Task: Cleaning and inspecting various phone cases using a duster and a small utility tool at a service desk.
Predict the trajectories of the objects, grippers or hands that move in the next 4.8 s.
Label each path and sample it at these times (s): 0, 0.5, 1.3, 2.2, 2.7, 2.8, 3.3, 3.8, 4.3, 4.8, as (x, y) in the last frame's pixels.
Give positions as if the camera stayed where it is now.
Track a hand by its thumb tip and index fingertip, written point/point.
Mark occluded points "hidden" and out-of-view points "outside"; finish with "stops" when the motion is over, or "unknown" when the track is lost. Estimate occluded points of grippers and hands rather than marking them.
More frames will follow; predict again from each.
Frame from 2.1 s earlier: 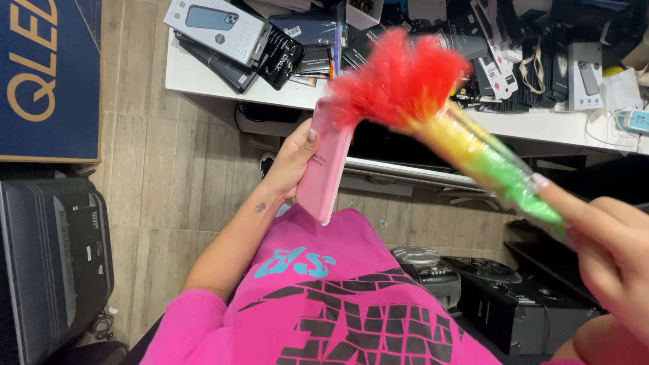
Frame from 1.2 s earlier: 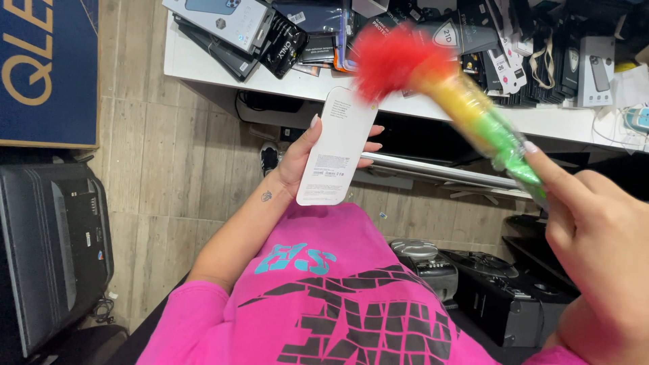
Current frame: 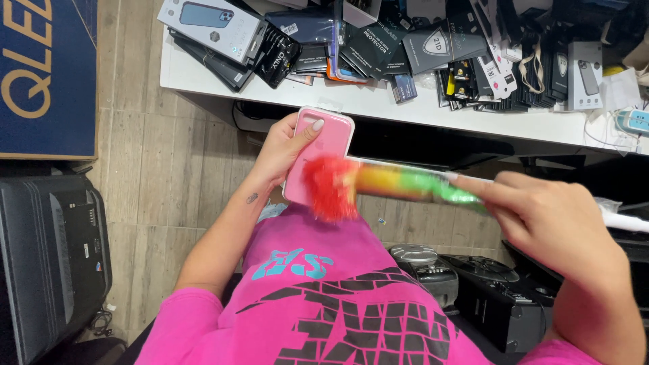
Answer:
pink packaged phone case: (316, 154) (300, 147) (311, 118) (300, 71) (256, 43) (249, 35) (231, 23) (227, 22) (238, 36) (249, 46)
rainbow feather duster: (446, 189) (406, 120) (432, 144) (414, 69) (399, 1) outside outside outside outside outside
left hand: (321, 125)/(322, 124) (297, 107)/(295, 96) (307, 101)/(311, 95) (287, 86)/(290, 67) (244, 17)/(252, 13) (237, 11)/(244, 4) outside outside (200, 0)/(199, 1) (225, 63)/(237, 49)
right hand: (499, 203)/(460, 172) (418, 135)/(406, 102) (445, 147)/(418, 128) (445, 77)/(426, 58) (409, 14)/outside (407, 12)/outside (419, 10)/outside (386, 8)/outside (262, 67)/(264, 37) (243, 5)/outside

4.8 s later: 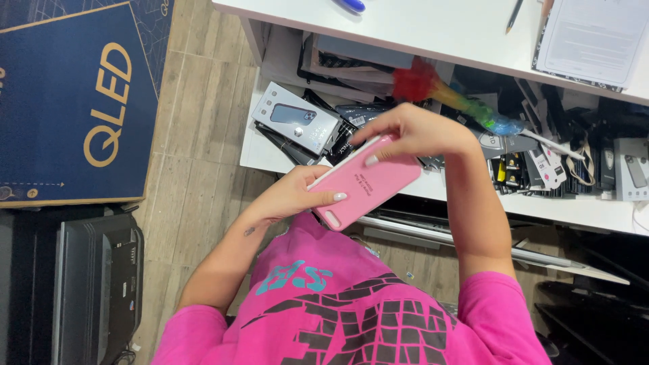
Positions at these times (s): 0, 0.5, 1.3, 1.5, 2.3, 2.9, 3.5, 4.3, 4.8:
pink packaged phone case: (365, 182) (271, 154) (285, 102) (325, 108) (358, 130) (362, 130) (367, 130) (390, 146) (408, 140)
blue and black plier stapler: (351, 4) outside (392, 189) (390, 220) (412, 248) (411, 250) (411, 240) (411, 236) (418, 237)
left hand: (343, 195)/(349, 178) (268, 179)/(271, 167) (300, 144)/(288, 123) (335, 147)/(321, 123) (373, 200)/(354, 144) (373, 206)/(358, 143) (372, 205)/(357, 144) (379, 216)/(374, 160) (381, 212)/(377, 153)
right hand: (367, 155)/(353, 132) outside (387, 191)/(364, 180) (381, 235)/(366, 220) (402, 266)/(383, 212) (407, 264)/(388, 210) (395, 252)/(386, 224) (392, 260)/(409, 210) (404, 267)/(411, 215)

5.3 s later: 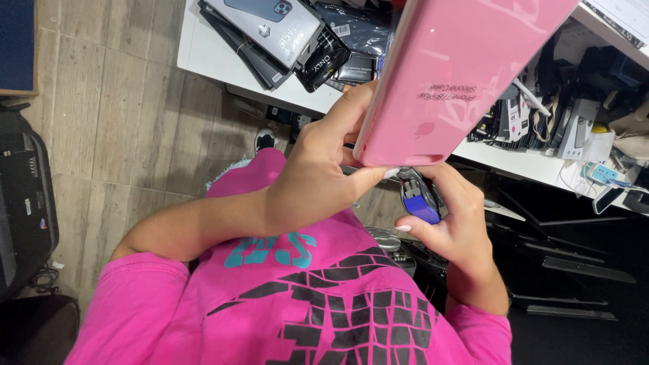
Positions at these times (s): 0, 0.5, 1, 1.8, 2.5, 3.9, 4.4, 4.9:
pink packaged phone case: (451, 73) (456, 73) (456, 97) (465, 104) (449, 94) (428, 84) (426, 88) (436, 92)
blue and black plier stapler: (418, 199) (417, 198) (472, 178) (482, 186) (464, 172) (453, 161) (446, 162) (457, 166)
left hand: (399, 163)/(397, 86) (394, 164)/(396, 94) (400, 182)/(405, 117) (397, 184)/(399, 143) (391, 173)/(392, 144) (381, 172)/(380, 129) (376, 166)/(373, 127) (373, 167)/(374, 118)
right hand: (397, 226)/(412, 170) (400, 224)/(408, 173) (442, 168)/(457, 135) (448, 169)/(466, 138) (423, 150)/(444, 130) (407, 146)/(428, 121) (409, 147)/(426, 130) (421, 147)/(438, 128)

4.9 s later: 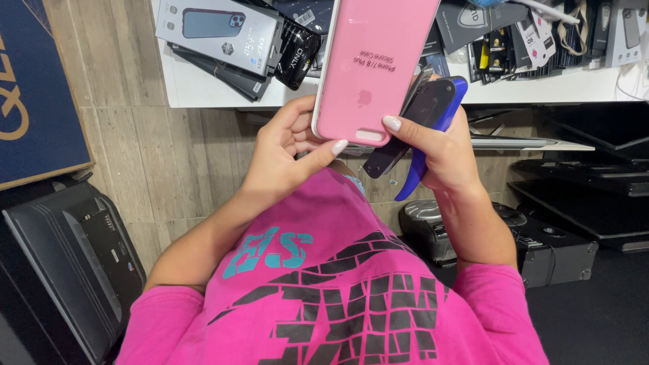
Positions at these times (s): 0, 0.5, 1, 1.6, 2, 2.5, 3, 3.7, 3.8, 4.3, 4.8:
pink packaged phone case: (377, 53) (380, 55) (383, 62) (367, 42) (361, 6) outside outside outside outside outside outside
blue and black plier stapler: (422, 124) (420, 127) (416, 135) (405, 118) (411, 81) outside (354, 71) outside outside outside outside
left hand: (342, 150)/(329, 101) (344, 150)/(338, 126) (342, 148)/(342, 141) (339, 136)/(339, 130) (344, 101)/(344, 99) outside outside outside outside outside outside
right hand: (377, 116)/(391, 90) (375, 117)/(390, 89) (378, 121)/(396, 94) (366, 107)/(378, 83) (370, 67)/(381, 42) outside (337, 61)/(321, 72) (338, 7)/outside outside outside outside

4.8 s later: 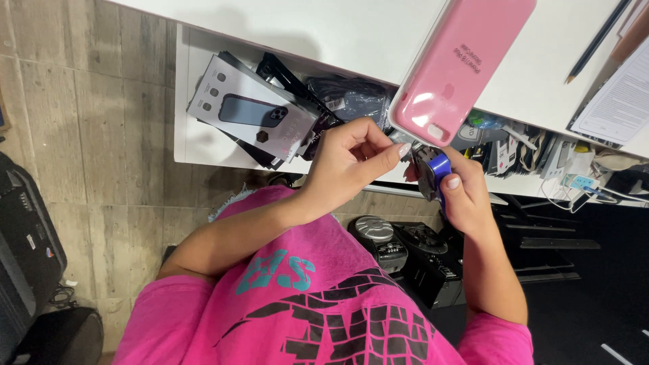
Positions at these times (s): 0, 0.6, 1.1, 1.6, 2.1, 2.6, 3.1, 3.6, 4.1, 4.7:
pink packaged phone case: (462, 61) (461, 53) (465, 52) (459, 48) (456, 43) (456, 39) (459, 36) (464, 41) (470, 38) (461, 66)
blue and black plier stapler: (432, 172) (431, 172) (433, 178) (432, 206) (429, 179) (425, 175) (422, 169) (422, 177) (427, 174) (426, 187)
left hand: (404, 148)/(394, 151) (405, 148)/(396, 153) (408, 147)/(402, 153) (401, 137)/(395, 139) (398, 130)/(392, 136) (399, 131)/(399, 124) (403, 127)/(399, 121) (400, 139)/(386, 95) (397, 136)/(446, 84) (402, 160)/(430, 135)
right hand: (447, 175)/(417, 183) (461, 168)/(416, 190) (459, 164)/(421, 193) (440, 191)/(416, 205) (433, 165)/(413, 175) (427, 163)/(410, 173) (426, 155)/(406, 170) (439, 153)/(401, 181) (448, 156)/(402, 164) (450, 173)/(401, 183)

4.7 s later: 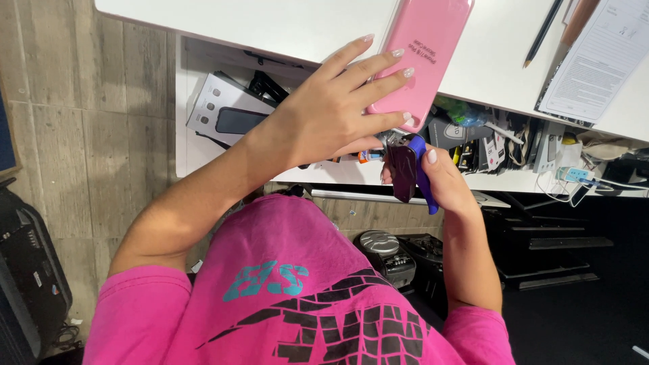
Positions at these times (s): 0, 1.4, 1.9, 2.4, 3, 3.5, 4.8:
pink packaged phone case: (422, 55) (420, 52) (419, 52) (416, 52) (416, 51) (415, 47) (410, 40)
blue and black plier stapler: (409, 170) (415, 175) (413, 170) (410, 170) (413, 164) (420, 162) (422, 162)
left hand: (383, 146)/(404, 117) (393, 129)/(386, 129) (391, 120)/(373, 134) (394, 114)/(377, 127) (386, 106)/(373, 126) (386, 114)/(375, 129) (392, 145)/(398, 105)
right hand: (427, 151)/(387, 171) (426, 152)/(393, 177) (428, 143)/(392, 168) (431, 143)/(391, 170) (429, 139)/(394, 168) (436, 131)/(399, 163) (438, 127)/(397, 165)

